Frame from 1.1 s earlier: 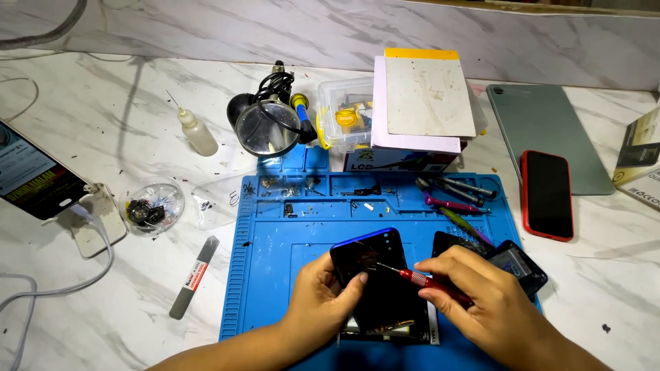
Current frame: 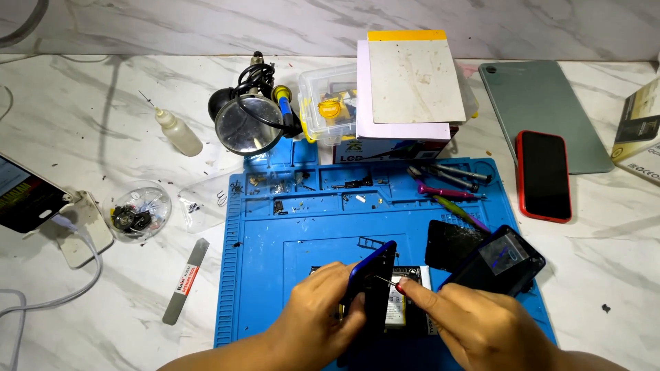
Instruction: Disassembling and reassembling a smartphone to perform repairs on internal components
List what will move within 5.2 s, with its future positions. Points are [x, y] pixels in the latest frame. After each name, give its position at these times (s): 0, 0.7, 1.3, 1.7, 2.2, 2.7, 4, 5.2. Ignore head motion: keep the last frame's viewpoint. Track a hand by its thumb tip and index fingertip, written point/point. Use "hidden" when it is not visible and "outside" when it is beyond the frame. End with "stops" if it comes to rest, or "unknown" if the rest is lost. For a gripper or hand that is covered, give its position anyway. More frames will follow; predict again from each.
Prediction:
blue phone back cover: [369, 301] [371, 308] [367, 303] [375, 313] [367, 295] [367, 287] [373, 297] [372, 286]
red precision screwdriver: [404, 289] [415, 282] [410, 275] [403, 303] [408, 270] [405, 274] stops
left hand: [363, 295]/[369, 283] [364, 293]/[367, 292] [358, 287]/[363, 287] [367, 299]/[378, 286] [355, 274]/[367, 263] [355, 278]/[354, 284] [361, 284]/[365, 277] [361, 281]/[368, 273]
right hand: [436, 307]/[402, 282] [439, 290]/[409, 275] [428, 283]/[402, 268] [425, 303]/[399, 297] [437, 280]/[408, 263] [430, 289]/[404, 264] stops

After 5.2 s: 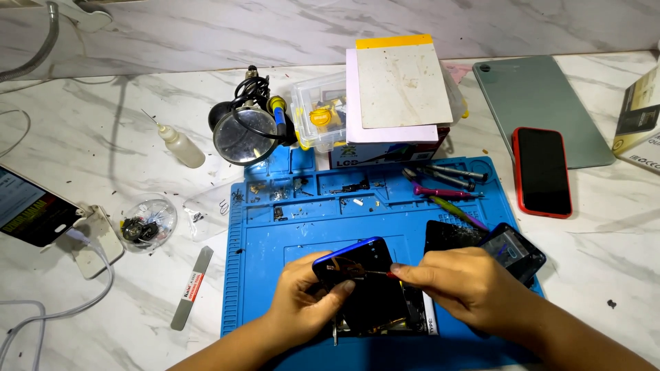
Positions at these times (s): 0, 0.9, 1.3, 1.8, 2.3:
blue phone back cover: [363, 285] [350, 273] [352, 303] stops
red precision screwdriver: [397, 275] [398, 283] [407, 318] [402, 325] hidden
left hand: [351, 281]/[359, 273] [343, 273]/[348, 268] [340, 328]/[352, 324] [339, 332]/[335, 338] [338, 325]/[360, 313]
right hand: [417, 286]/[392, 268] [403, 293]/[387, 282] [397, 328]/[412, 307] [410, 326]/[406, 327] [410, 315]/[409, 312]

